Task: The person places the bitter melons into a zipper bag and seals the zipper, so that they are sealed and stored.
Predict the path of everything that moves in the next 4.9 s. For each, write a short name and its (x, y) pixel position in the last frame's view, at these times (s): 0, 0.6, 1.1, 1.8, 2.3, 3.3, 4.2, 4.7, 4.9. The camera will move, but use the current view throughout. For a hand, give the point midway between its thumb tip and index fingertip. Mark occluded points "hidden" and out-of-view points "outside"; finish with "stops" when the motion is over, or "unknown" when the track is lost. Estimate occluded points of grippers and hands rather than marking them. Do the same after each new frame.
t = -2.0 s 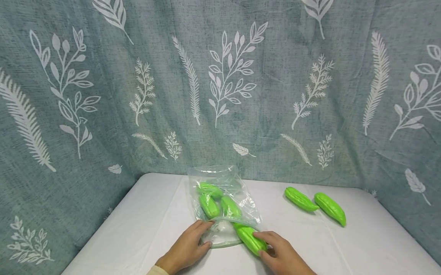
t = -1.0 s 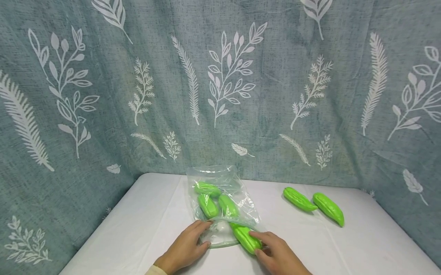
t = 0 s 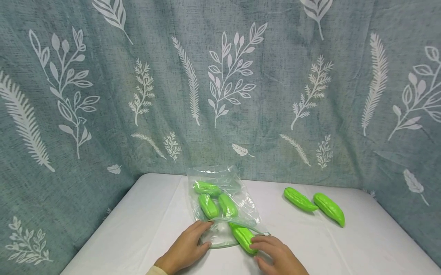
green bitter melon: (245, 238) (242, 237) (241, 236) (237, 233) (234, 231) (230, 228) (227, 226) (223, 222) (221, 221)
right hand: (256, 249) (253, 250) (251, 248) (246, 248) (242, 246) (243, 246) (239, 250) (233, 248) (232, 247)

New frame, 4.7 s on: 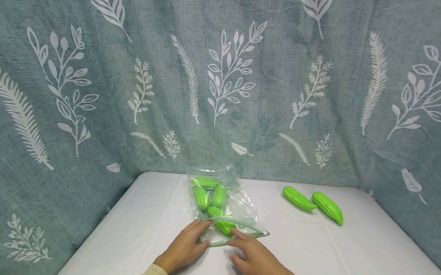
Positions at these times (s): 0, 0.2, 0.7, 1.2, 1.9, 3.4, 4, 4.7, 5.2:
green bitter melon: (222, 221) (220, 219) (217, 217) (215, 215) (212, 214) stops
right hand: (232, 246) (230, 245) (225, 243) (224, 241) (223, 241) (243, 224) (270, 211) (301, 203) (329, 200)

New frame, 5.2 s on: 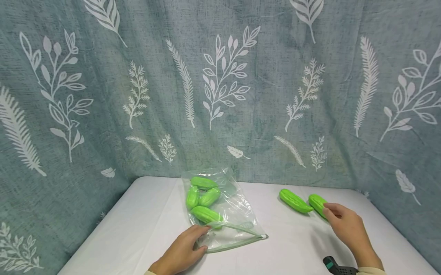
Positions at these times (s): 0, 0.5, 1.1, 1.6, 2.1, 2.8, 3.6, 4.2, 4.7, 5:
right hand: (325, 202) (339, 209) (334, 209) (331, 206) (332, 207) (334, 209) (334, 208) (333, 207) (336, 205) (338, 204)

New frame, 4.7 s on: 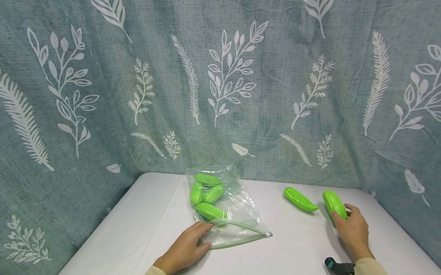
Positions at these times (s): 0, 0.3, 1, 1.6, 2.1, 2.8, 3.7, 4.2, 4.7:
green bitter melon: (335, 208) (337, 207) (338, 207) (335, 207) (325, 210) (317, 211) (309, 213) (303, 212) (295, 213)
right hand: (342, 205) (344, 203) (344, 202) (340, 202) (329, 203) (319, 206) (312, 208) (307, 208) (299, 211)

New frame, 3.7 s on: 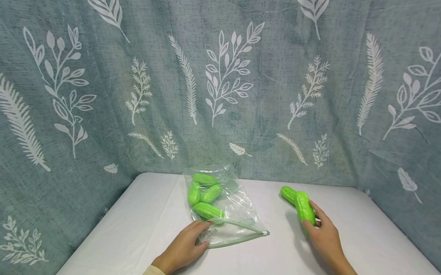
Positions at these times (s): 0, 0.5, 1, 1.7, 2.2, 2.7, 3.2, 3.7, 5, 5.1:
green bitter melon: (305, 211) (300, 210) (292, 212) (285, 214) (278, 217) (272, 222) (263, 227) (257, 235) (251, 242) (251, 242)
right hand: (309, 206) (303, 206) (296, 209) (289, 211) (282, 214) (276, 218) (270, 226) (266, 233) (257, 240) (256, 240)

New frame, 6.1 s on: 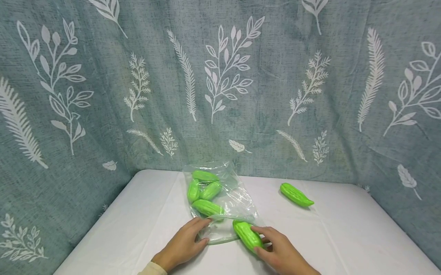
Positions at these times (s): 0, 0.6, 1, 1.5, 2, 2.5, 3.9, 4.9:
green bitter melon: (249, 237) (248, 236) (248, 237) (244, 233) (241, 231) (239, 228) (236, 218) (235, 211)
right hand: (255, 234) (256, 234) (258, 239) (254, 246) (250, 246) (248, 245) (239, 246) (236, 247)

